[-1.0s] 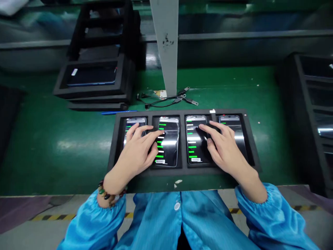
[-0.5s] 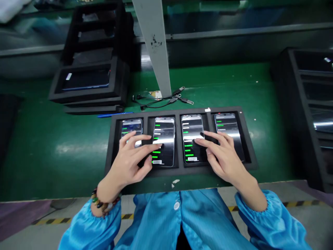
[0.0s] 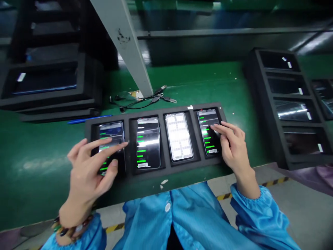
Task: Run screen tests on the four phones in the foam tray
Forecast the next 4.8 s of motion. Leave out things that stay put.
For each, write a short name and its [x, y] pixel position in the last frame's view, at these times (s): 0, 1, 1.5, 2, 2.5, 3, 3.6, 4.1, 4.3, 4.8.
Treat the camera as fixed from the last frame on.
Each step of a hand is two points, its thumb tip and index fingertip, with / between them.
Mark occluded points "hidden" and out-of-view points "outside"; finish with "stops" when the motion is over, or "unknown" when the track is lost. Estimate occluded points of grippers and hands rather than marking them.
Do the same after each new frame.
right hand: [224, 136]/[213, 127] [207, 151]/[210, 118] [226, 105]/[227, 100] [222, 134]/[212, 126] [166, 157]/[152, 145] [158, 158]/[145, 151] [161, 158]/[146, 151] [176, 131]/[166, 123] [153, 134]/[143, 127] [144, 142]/[133, 135]

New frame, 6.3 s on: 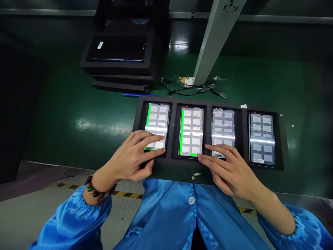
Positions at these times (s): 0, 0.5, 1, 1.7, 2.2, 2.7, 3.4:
left hand: [150, 159]/[165, 152] [152, 143]/[167, 133] [157, 121]/[168, 109] [153, 118]/[160, 107] [147, 115]/[154, 107] [154, 123]/[164, 113] [146, 145]/[156, 136]
right hand: [214, 168]/[199, 159] [211, 150]/[198, 136] [208, 125]/[199, 112] [206, 122]/[197, 109] [202, 121]/[192, 109] [200, 127]/[189, 118] [203, 152]/[188, 141]

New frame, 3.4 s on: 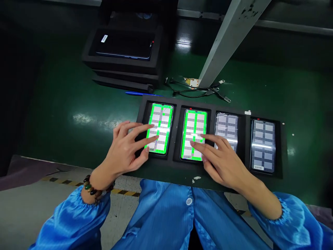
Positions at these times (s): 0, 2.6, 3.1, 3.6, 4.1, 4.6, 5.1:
right hand: [206, 157]/[191, 145] [201, 177]/[198, 166] [189, 157]/[182, 151] [210, 155]/[204, 154] [211, 157]/[207, 155] [212, 155]/[206, 150] [201, 148]/[191, 135]

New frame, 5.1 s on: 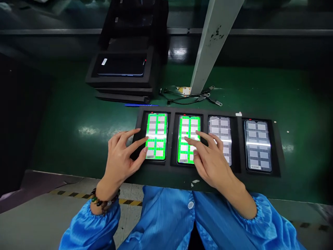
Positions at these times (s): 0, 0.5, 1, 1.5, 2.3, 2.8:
left hand: [144, 147]/[147, 139] [164, 146]/[166, 135] [154, 140]/[156, 131] [147, 137]/[148, 128] [150, 129]/[150, 122] [165, 127]/[166, 116]
right hand: [196, 152]/[185, 140] [196, 148]/[186, 136] [200, 145]/[191, 136] [207, 138]/[198, 130] [217, 134]/[208, 122] [278, 139]/[278, 127]

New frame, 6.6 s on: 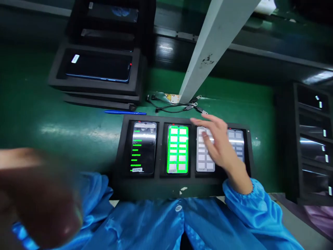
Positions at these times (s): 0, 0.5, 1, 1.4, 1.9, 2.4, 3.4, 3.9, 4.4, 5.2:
right hand: [198, 136]/[186, 124] [250, 146]/[250, 134] [245, 149]/[246, 135] [246, 148]/[248, 134] [240, 146]/[236, 134] [236, 143]/[228, 134] [236, 171]/[229, 162] [240, 187]/[230, 182] [250, 189]/[244, 181] [253, 182]/[247, 170]

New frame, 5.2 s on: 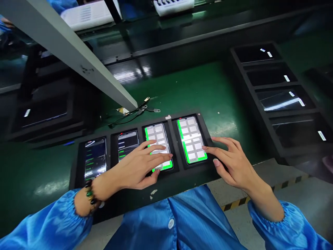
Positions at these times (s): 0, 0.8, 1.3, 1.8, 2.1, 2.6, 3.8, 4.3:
left hand: [157, 168]/[172, 159] [152, 136]/[162, 127] [144, 138]/[152, 129] [141, 140]/[150, 131] [146, 141]/[155, 132] [147, 164]/[161, 153] [148, 178]/[159, 166] [147, 170]/[157, 159]
right hand: [216, 160]/[203, 150] [203, 128]/[194, 121] [188, 130]/[179, 125] [199, 125]/[189, 121] [195, 130]/[184, 125] [206, 155]/[192, 147] [208, 163]/[192, 153] [203, 158]/[189, 150]

